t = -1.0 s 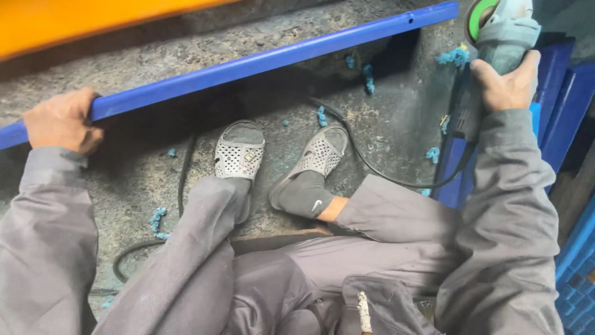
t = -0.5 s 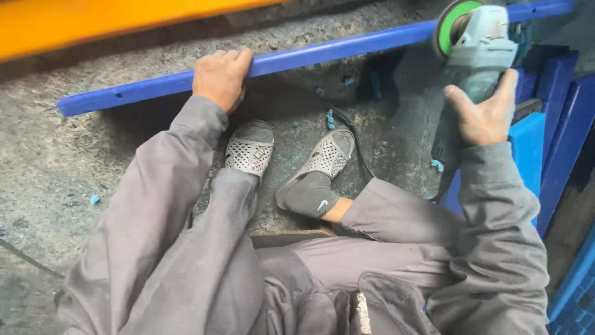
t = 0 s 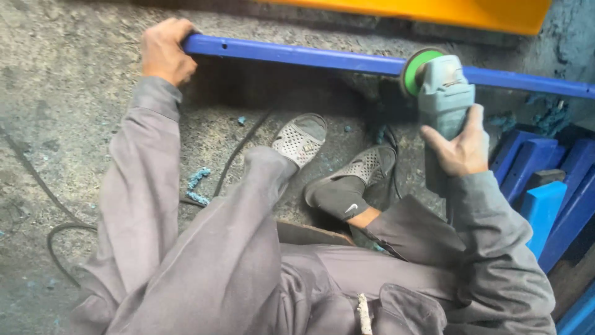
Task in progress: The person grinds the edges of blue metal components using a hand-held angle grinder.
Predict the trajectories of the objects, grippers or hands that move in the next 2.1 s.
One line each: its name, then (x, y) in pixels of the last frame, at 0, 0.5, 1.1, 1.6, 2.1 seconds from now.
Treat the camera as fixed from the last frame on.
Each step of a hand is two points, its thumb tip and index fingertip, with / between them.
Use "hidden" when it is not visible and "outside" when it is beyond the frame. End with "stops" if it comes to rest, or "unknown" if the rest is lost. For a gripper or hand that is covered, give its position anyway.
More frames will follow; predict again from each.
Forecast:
long blue metal bar: (428, 71) (388, 77) (389, 80) (396, 65) (413, 67)
angle grinder with green disc: (444, 112) (279, 82) (282, 88) (347, 90) (362, 93)
left hand: (184, 51)/(190, 37) (199, 66)/(200, 37) (205, 60)/(204, 37) (194, 67)/(198, 40) (210, 58)/(198, 37)
right hand: (425, 130)/(462, 111) (272, 114)/(298, 67) (271, 117)/(302, 79) (335, 118)/(371, 86) (345, 120)/(385, 95)

